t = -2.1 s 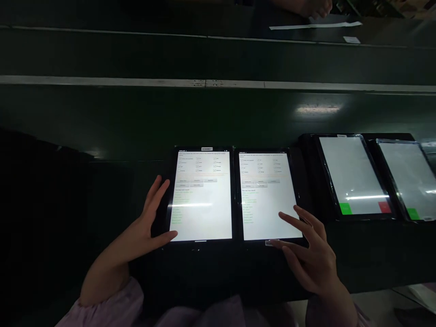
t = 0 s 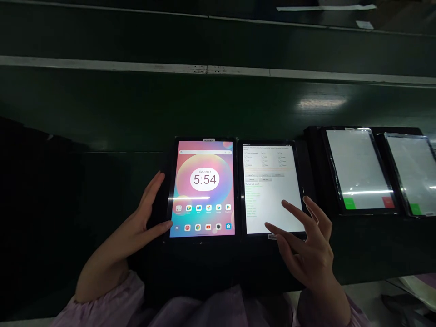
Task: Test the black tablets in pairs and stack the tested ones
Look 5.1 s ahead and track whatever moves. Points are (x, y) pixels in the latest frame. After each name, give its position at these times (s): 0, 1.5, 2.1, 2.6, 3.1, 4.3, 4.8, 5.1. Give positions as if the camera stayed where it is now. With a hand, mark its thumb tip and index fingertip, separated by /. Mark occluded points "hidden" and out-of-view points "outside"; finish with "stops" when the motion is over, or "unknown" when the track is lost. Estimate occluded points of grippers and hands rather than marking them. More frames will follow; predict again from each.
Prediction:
left hand: (173, 212)/(158, 171) (176, 216)/(162, 172) (163, 191)/(152, 170) (152, 180)/(153, 172) stops
right hand: (277, 228)/(264, 227) (273, 217)/(261, 217) (271, 221)/(260, 227) (297, 172)/(285, 168) (297, 174)/(283, 177) (299, 174)/(283, 177) (267, 190)/(259, 200) (276, 184)/(263, 185)

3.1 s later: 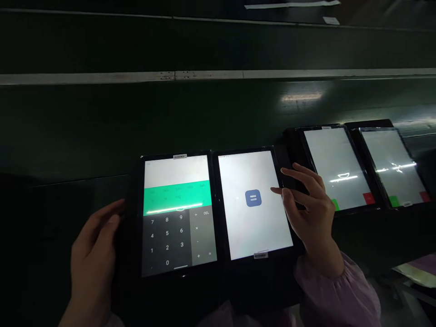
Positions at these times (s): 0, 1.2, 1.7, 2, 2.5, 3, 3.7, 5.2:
left hand: (124, 213)/(124, 201) (124, 213)/(126, 201) (124, 212)/(127, 201) (124, 212)/(126, 201) (123, 212)/(128, 200) (116, 201)/(117, 195) (120, 209)/(138, 196) (132, 220)/(147, 213)
right hand: (281, 186)/(267, 189) (283, 186)/(268, 188) (251, 208)/(245, 218) (260, 201)/(247, 202) (283, 185)/(269, 186) (275, 188)/(262, 185) (206, 205)/(196, 192) (213, 200)/(204, 191)

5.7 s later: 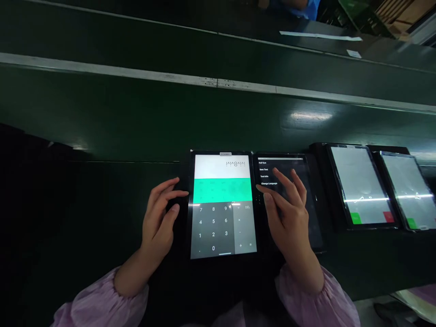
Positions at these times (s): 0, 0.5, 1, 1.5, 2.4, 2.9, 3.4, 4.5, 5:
left hand: (176, 200)/(187, 195) (172, 196)/(184, 192) (174, 194)/(185, 193) (174, 194)/(186, 193) (198, 199)/(184, 173) (191, 199)/(182, 173) (183, 197)/(183, 179) (196, 170)/(185, 148) (181, 180)/(182, 167)
right hand: (267, 193)/(255, 186) (256, 204)/(245, 210) (252, 195)/(240, 189) (251, 195)/(240, 191) (225, 214)/(212, 207) (248, 196)/(237, 190) (247, 197)/(236, 189) (330, 183)/(326, 176) (318, 185)/(316, 176)

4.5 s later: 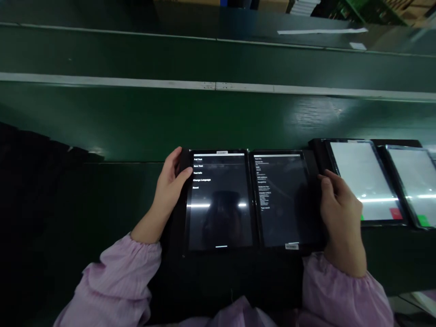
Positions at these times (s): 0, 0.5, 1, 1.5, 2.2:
black tablet: (219, 200) (212, 205) stops
black tablet: (285, 199) (278, 200) stops
left hand: (192, 166)/(183, 147) (178, 175)/(179, 164) (177, 180)/(179, 164) (183, 178)/(179, 160) (184, 167)/(181, 155)
right hand: (325, 177)/(324, 171) (314, 180)/(314, 171) (260, 207)/(251, 207) (278, 182)/(270, 173) (288, 176)/(273, 173)

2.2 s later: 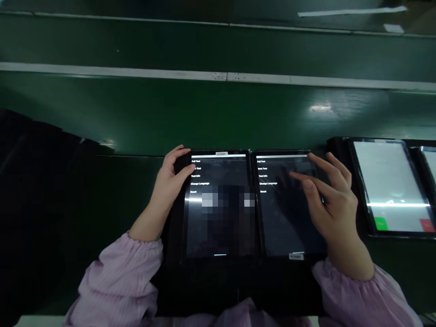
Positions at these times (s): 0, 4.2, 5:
right hand: (305, 179)/(287, 174) (338, 216)/(338, 191) (332, 180)/(331, 164)

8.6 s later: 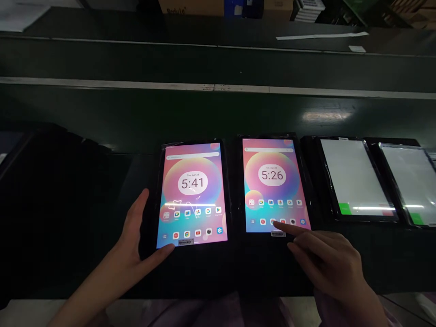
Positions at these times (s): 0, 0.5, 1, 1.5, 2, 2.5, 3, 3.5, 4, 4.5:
left hand: (167, 231)/(140, 188) (165, 229)/(141, 186) (161, 232)/(138, 186) (161, 228)/(139, 185) (156, 175)/(154, 168) (159, 168)/(156, 162) stops
right hand: (291, 235)/(293, 255) (267, 243)/(268, 260) (275, 232)/(277, 250) (286, 218)/(289, 237) (299, 178)/(286, 172) (297, 178)/(284, 171) (279, 189)/(266, 187) (286, 184)/(274, 177) (299, 177)/(286, 170) (297, 176)/(285, 170)

